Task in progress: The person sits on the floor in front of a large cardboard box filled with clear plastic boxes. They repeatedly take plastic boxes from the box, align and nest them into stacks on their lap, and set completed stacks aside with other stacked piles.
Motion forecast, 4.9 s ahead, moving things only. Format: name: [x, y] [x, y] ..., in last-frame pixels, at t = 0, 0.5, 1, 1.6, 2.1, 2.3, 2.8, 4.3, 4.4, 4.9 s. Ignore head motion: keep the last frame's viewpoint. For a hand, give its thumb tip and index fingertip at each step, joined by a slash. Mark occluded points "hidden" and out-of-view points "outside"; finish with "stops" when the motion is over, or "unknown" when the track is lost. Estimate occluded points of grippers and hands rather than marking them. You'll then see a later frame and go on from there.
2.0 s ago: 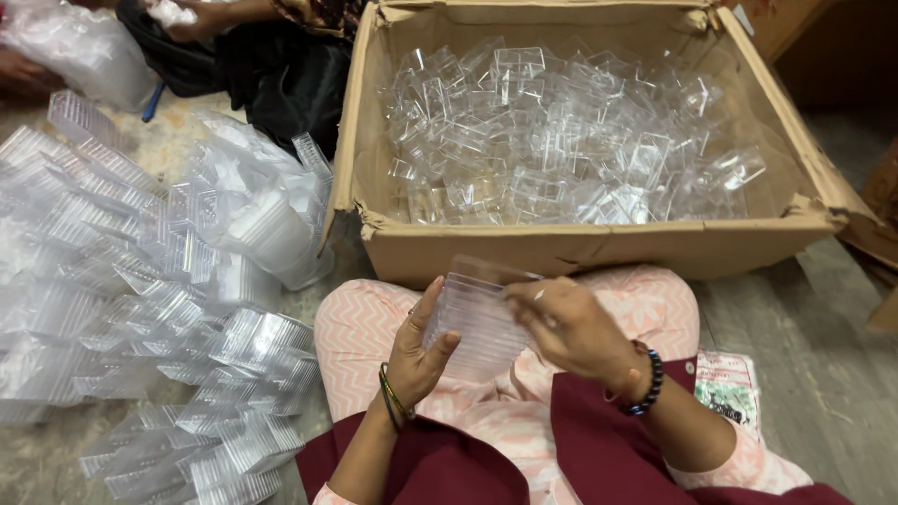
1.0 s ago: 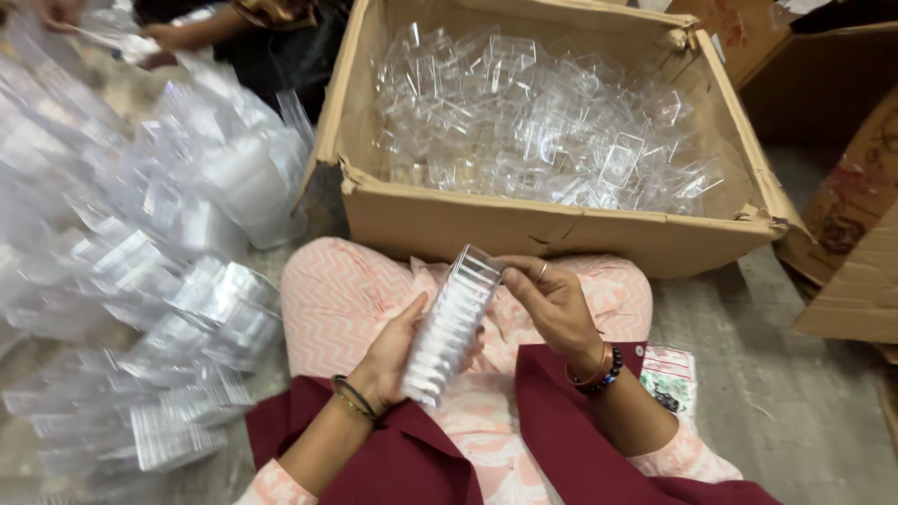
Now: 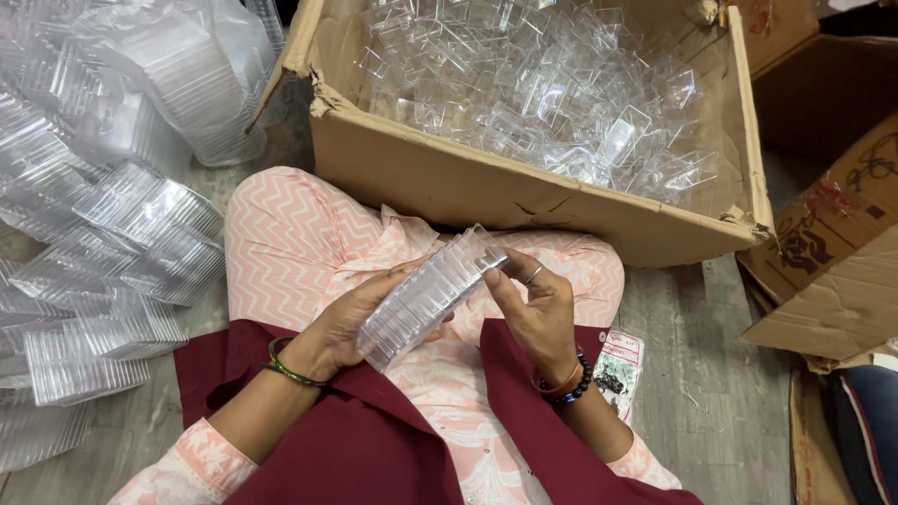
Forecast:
tall stack of clear plastic boxes: [428, 299] [432, 293] [440, 286] [288, 301] [102, 407] [122, 371] hidden hidden hidden hidden
single clear plastic box: hidden hidden hidden hidden hidden hidden hidden [486, 73] [530, 37] [572, 36]
left hand: [410, 269]/[446, 267] [411, 264]/[445, 251] [415, 261]/[445, 246] [257, 281]/[302, 276] [122, 410]/[168, 409] [78, 383]/[126, 378] [177, 317]/[161, 330] [438, 36]/[457, 60] [418, 25]/[444, 52] [411, 12]/[443, 32]
right hand: [491, 276]/[490, 255] [472, 293]/[491, 246] [447, 316]/[498, 224] [387, 274]/[399, 189] [448, 232]/[458, 196] [441, 224]/[453, 189] [557, 173]/[568, 154] [522, 50]/[519, 48] [568, 36]/[567, 35] [595, 29]/[597, 29]

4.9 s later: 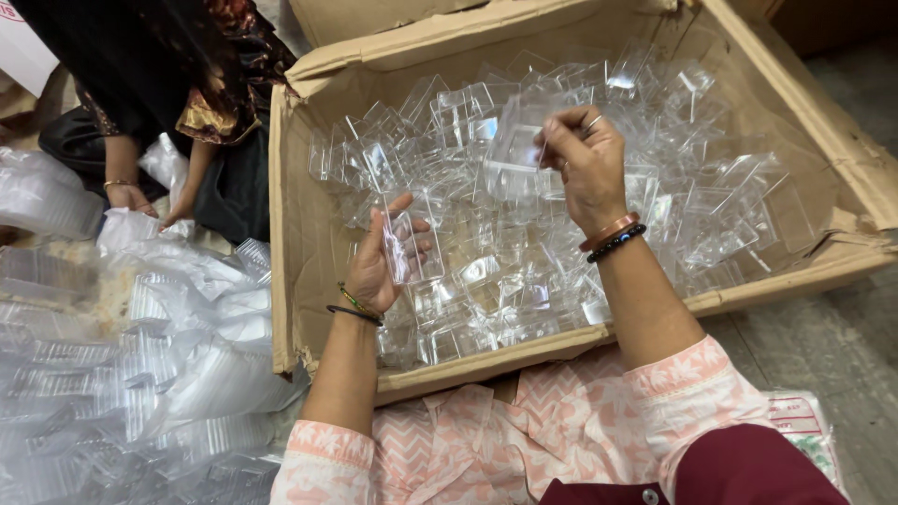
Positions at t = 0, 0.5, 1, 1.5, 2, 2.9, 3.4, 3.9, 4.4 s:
large open cardboard box: [540, 199] [540, 199] [528, 212] [532, 209] [557, 130] [543, 167] [547, 190] [537, 200] [542, 187]
small stack of clear plastic boxes: [413, 244] [377, 238] [379, 234] [380, 417] [376, 254] [375, 373] hidden hidden hidden
left hand: [369, 212]/[408, 199] [330, 211]/[361, 222] [331, 199]/[359, 200] [370, 360]/[394, 365] [386, 206]/[383, 232] [398, 353]/[349, 325] [357, 320]/[314, 295] [365, 330]/[320, 292] [369, 371]/[327, 302]
right hand: [545, 130]/[547, 127] outside [551, 353]/[547, 308] [552, 306]/[565, 284] [571, 218]/[570, 199] [474, 370]/[468, 362] [439, 357]/[417, 338] [480, 344]/[471, 330] [445, 303]/[447, 271]

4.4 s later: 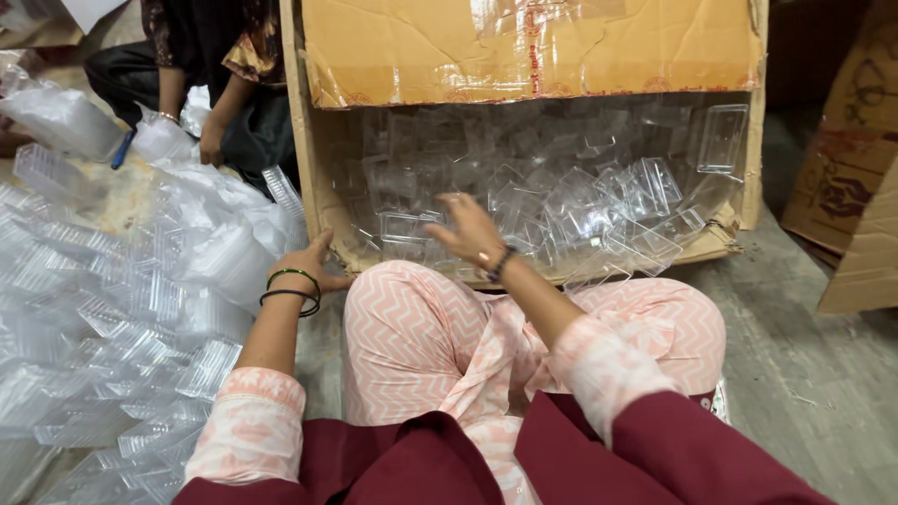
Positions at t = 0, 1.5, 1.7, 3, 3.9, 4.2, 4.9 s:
large open cardboard box: [526, 126] [499, 206] stops
small stack of clear plastic boxes: hidden hidden [334, 317] [442, 340] [492, 465] [508, 492] [544, 484]
small dark metal knife: hidden hidden hidden [701, 482] [592, 397] [587, 432] [603, 413]
left hand: [356, 287]/[328, 227] [345, 312]/[322, 264] [315, 280]/[338, 277] [447, 286]/[491, 311] [516, 390]/[552, 448] [540, 421]/[563, 488] [569, 413]/[584, 490]
right hand: [434, 231]/[439, 205] [598, 284]/[601, 272] [596, 311]/[599, 297] [763, 479]/[773, 490] [598, 428]/[570, 394] outside/[577, 433] outside/[590, 399]

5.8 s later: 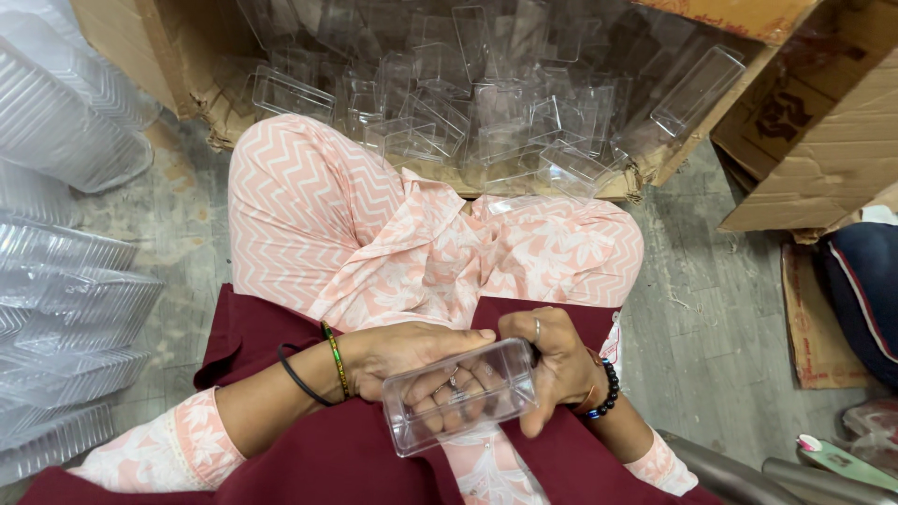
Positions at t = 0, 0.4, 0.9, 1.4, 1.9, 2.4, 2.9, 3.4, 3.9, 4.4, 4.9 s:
small stack of clear plastic boxes: [460, 396] [460, 390] [456, 385] [456, 380] [440, 287] [415, 247] [403, 254] [427, 295] [440, 314] [447, 314] [448, 307]
small dark metal knife: [530, 351] [524, 337] [526, 350] [530, 359] [524, 332] [564, 243] [541, 227] [494, 295] [509, 291] [508, 292] [499, 306]
left hand: [484, 333]/[495, 396] [483, 329]/[486, 381] [472, 324]/[475, 377] [465, 320]/[475, 366] [426, 244]/[459, 274] [378, 209]/[429, 234] [419, 272]/[410, 216] [435, 336]/[420, 259] [439, 351]/[439, 276] [441, 358]/[448, 279] [452, 347]/[449, 268]
right hand: [533, 438]/[506, 341] [534, 427]/[516, 340] [527, 410]/[492, 348] [521, 393]/[490, 346] [511, 375]/[527, 334] [540, 243]/[539, 241] [530, 239]/[520, 222] [449, 361]/[484, 288] [464, 373]/[506, 263] [469, 375]/[501, 285] [468, 367]/[499, 304]

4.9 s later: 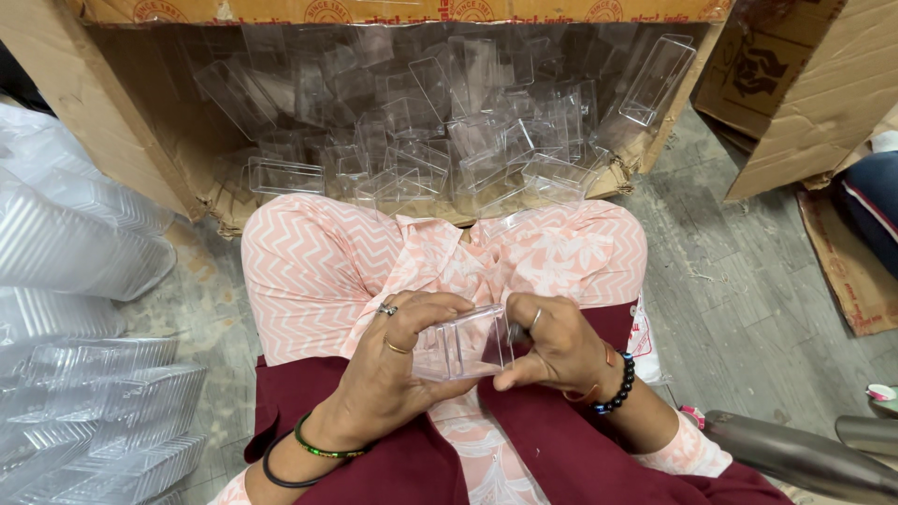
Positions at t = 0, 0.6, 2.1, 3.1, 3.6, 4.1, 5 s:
small stack of clear plastic boxes: [463, 345] [451, 330] [389, 286] [379, 277] [404, 275] [441, 287] [423, 298]
small dark metal knife: [514, 330] [503, 338] [566, 201] [662, 351] stops
single clear plastic box: [556, 178] [556, 178] [550, 183] [690, 288] [693, 316] stops
left hand: [477, 380]/[454, 311] [469, 361]/[435, 297] [358, 251]/[384, 248] [343, 244]/[370, 242] [379, 232]/[396, 237] [407, 256]/[435, 257] [391, 253]/[434, 263]
right hand: [499, 394]/[515, 326] [480, 372]/[511, 343] [551, 205]/[563, 190] [672, 287]/[710, 282] [466, 224]/[482, 222] [456, 336]/[444, 325] [550, 281]/[549, 260]

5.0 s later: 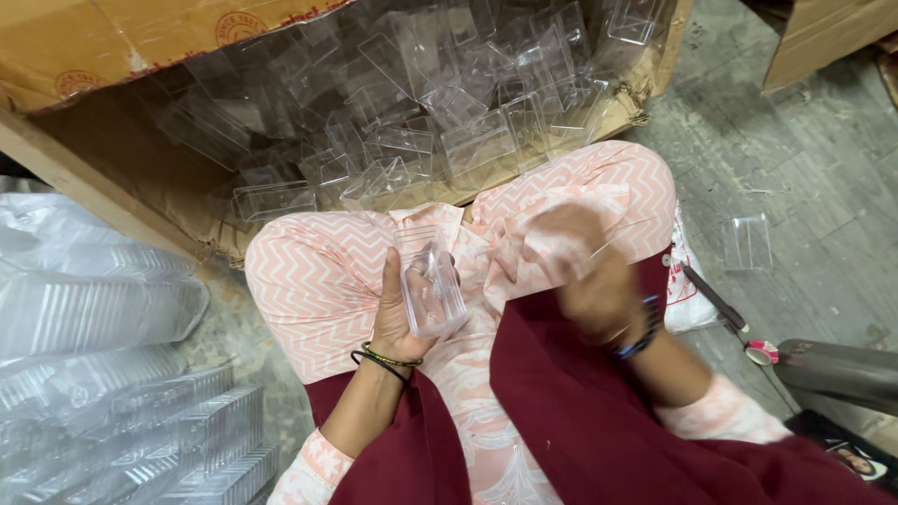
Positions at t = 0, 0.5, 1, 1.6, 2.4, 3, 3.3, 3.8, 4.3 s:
small stack of clear plastic boxes: [434, 290] [429, 274] [385, 254] [382, 277] [387, 274] [388, 254] [428, 297] [457, 342] [463, 342]
small dark metal knife: [714, 297] [694, 285] [584, 260] [487, 277] [484, 288] [509, 242] [553, 262] [520, 279] [525, 279]
left hand: [390, 252]/[439, 252] [381, 241]/[429, 238] [337, 283]/[337, 208] [324, 327]/[339, 230] [345, 328]/[337, 240] [339, 276]/[351, 208] [475, 330]/[399, 254] [475, 365]/[422, 306] [477, 365]/[430, 298]
right hand: [559, 251]/[555, 227] [685, 276]/[697, 272] [583, 261]/[568, 249] [447, 355]/[464, 272] [455, 318]/[446, 279] [480, 267]/[488, 243] [532, 309]/[535, 255] [514, 381]/[524, 275] [522, 370]/[537, 275]

